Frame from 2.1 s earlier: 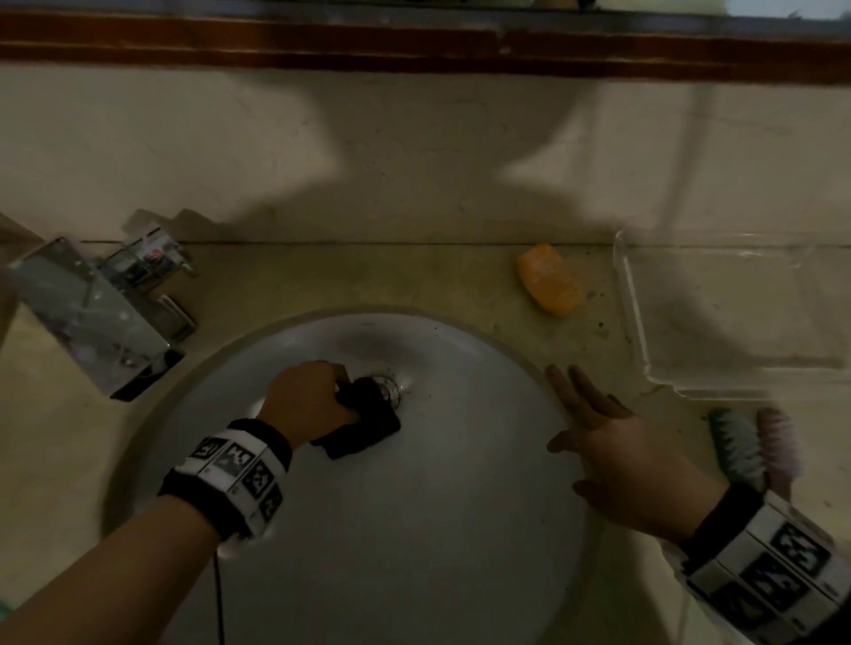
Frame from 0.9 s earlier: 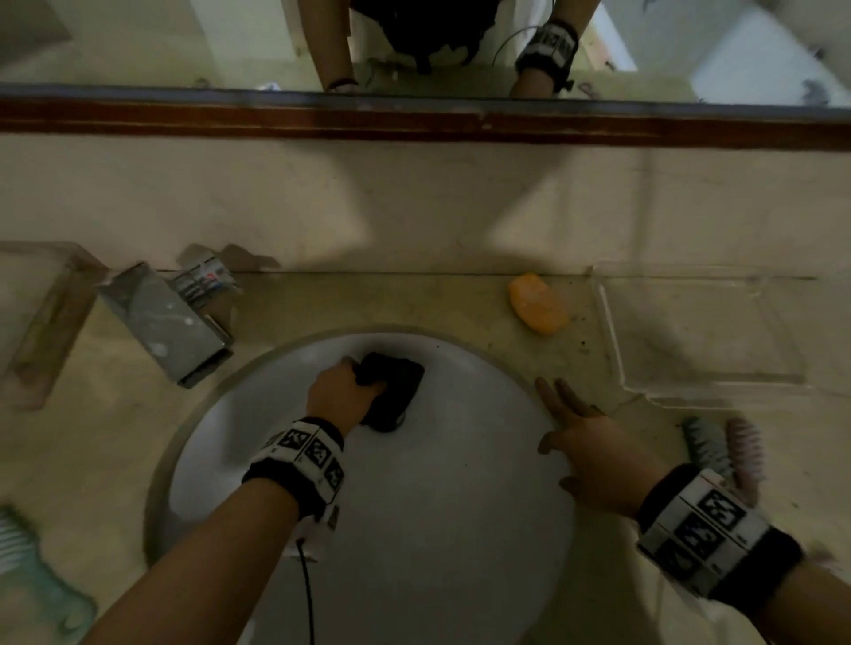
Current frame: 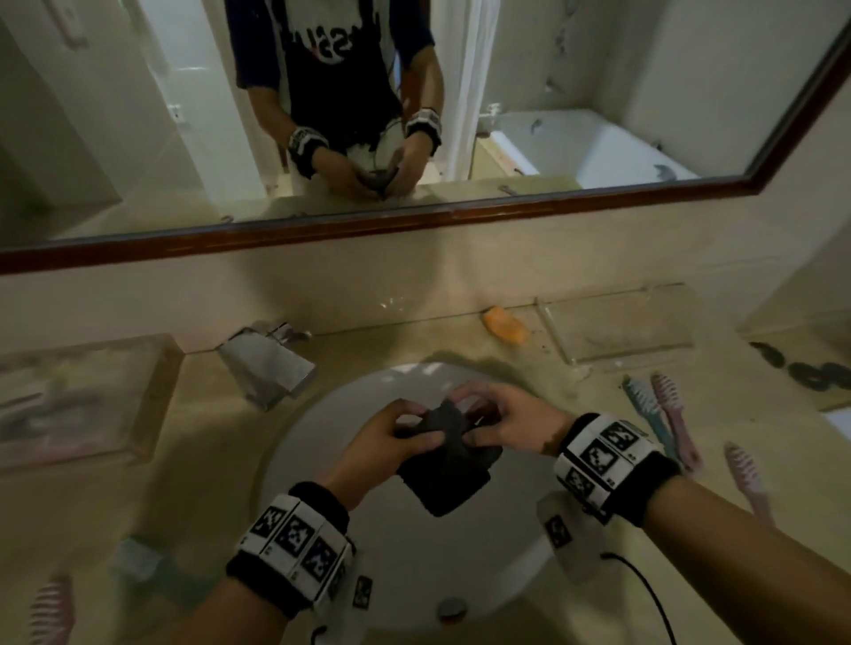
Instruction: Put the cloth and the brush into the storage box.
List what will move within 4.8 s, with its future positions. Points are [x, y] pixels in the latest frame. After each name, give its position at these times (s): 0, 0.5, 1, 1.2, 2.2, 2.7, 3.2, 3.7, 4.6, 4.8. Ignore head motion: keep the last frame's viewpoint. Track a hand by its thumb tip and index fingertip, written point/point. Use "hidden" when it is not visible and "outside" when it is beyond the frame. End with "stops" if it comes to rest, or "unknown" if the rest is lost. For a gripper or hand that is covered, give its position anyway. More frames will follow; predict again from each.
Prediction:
black cloth: [448, 460] [568, 362] [613, 312] [604, 319] [603, 337] stops
green scrub brush: [652, 415] [652, 415] [652, 415] [652, 415] [652, 415] [652, 415] [652, 415] [659, 433] [634, 318] [629, 317]
pink scrub brush: [677, 420] [677, 420] [677, 420] [677, 420] [677, 420] [677, 420] [677, 420] [685, 410] [708, 354] [683, 313]
left hand: [442, 434]/[436, 420] [552, 382]/[533, 352] [606, 321]/[584, 289] [599, 328]/[576, 300] [601, 338]/[588, 322] [598, 339]/[585, 322] [652, 390]/[631, 359] [652, 399]/[631, 389] [634, 302]/[620, 275] [624, 302]/[602, 276]
right hand: [462, 439]/[443, 406] [590, 365]/[579, 312] [630, 326]/[616, 291] [616, 330]/[602, 300] [605, 345]/[589, 324] [606, 336]/[591, 321] [700, 404]/[705, 413] [685, 419]/[706, 432] [714, 352]/[724, 366] [691, 326]/[696, 332]

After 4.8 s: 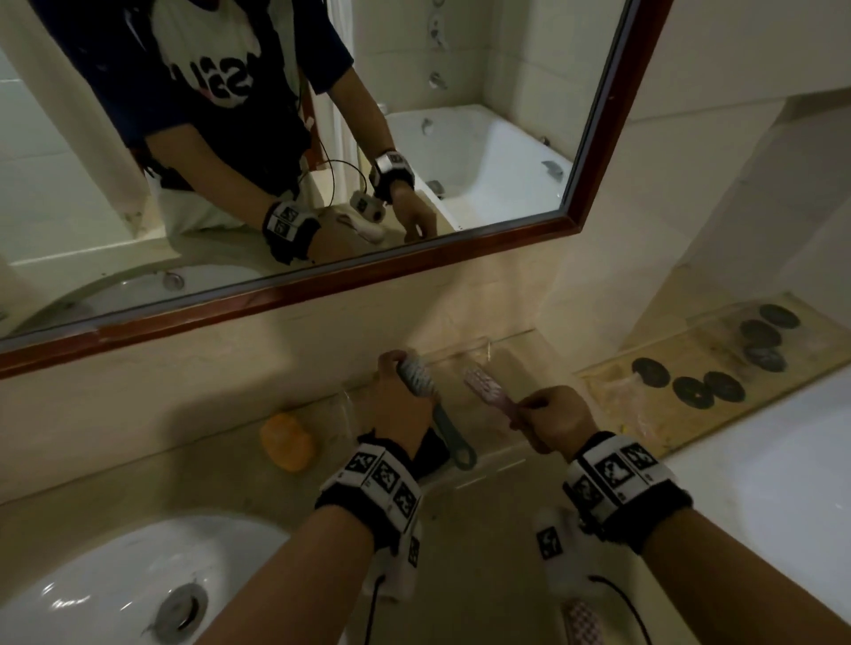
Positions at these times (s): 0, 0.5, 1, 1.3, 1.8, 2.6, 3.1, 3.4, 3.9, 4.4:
pink scrub brush: [504, 403] [473, 396] [455, 397] stops
pink scrub brush: [584, 625] [584, 625] [584, 625] [584, 625] [584, 625] [588, 619] [563, 618] [465, 606] outside outside
left hand: [433, 394]/[407, 356] [440, 393]/[402, 364] [461, 430]/[420, 377] [455, 425]/[421, 383] [400, 414]/[389, 387] outside outside outside outside outside
right hand: [514, 419]/[516, 432] [487, 415]/[482, 414] [480, 420]/[475, 412] [483, 412]/[482, 406] [492, 415]/[500, 403] outside outside/[560, 620] outside/[440, 640] outside outside

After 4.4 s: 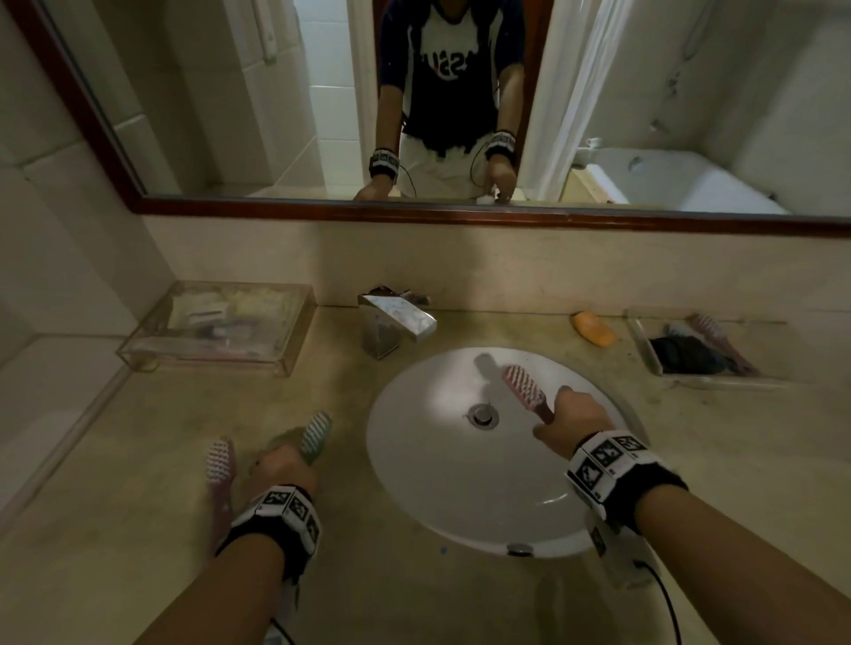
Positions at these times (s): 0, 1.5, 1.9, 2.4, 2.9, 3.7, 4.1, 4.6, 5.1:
pink scrub brush: [533, 398] [788, 332] [756, 330] [744, 337] [751, 331] stops
green scrub brush: [310, 446] [728, 306] [744, 334] [738, 343] [736, 324] [741, 334] stops
left hand: [306, 465]/[297, 459] [741, 317]/[735, 312] [746, 335]/[738, 331] [737, 333]/[722, 328] [688, 320]/[665, 316] [697, 341]/[683, 334] [699, 331]/[697, 320] [686, 314]/[678, 312] [697, 302]/[684, 304]
right hand: [536, 426]/[557, 405] [800, 336]/[802, 335] [771, 333]/[770, 333] [761, 342]/[764, 334] [744, 335]/[735, 333] [730, 348]/[729, 356] [730, 344]/[748, 350] [728, 340]/[748, 349] [729, 324]/[743, 322]

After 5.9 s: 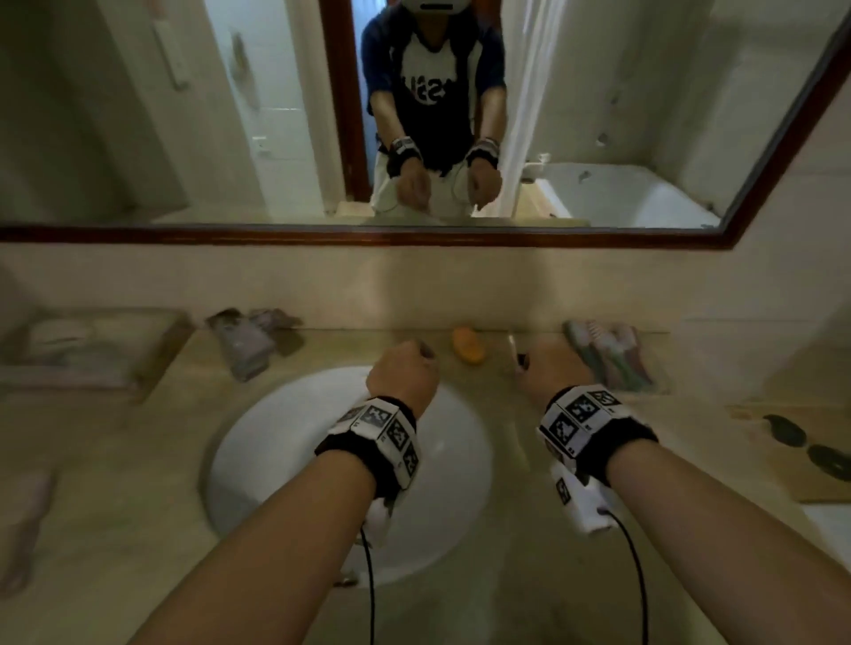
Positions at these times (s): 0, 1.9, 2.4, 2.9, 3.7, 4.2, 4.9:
orange soap bar: [467, 344] [467, 344] [455, 339] [457, 345] [534, 332] [522, 338] [534, 320]
pink scrub brush: hidden [187, 462] [340, 403] [383, 371] [460, 364] [464, 363] [529, 362]
left hand: [430, 359]/[436, 349] [191, 480]/[186, 449] [355, 409]/[339, 386] [399, 372]/[381, 352] [471, 359]/[460, 342] [482, 352]/[463, 333] [542, 357]/[524, 329]
right hand: [521, 363]/[529, 374] [313, 402]/[330, 405] [444, 342]/[450, 326] [458, 337]/[460, 336] [540, 334]/[529, 312] [520, 334]/[509, 318] [510, 335]/[532, 346]

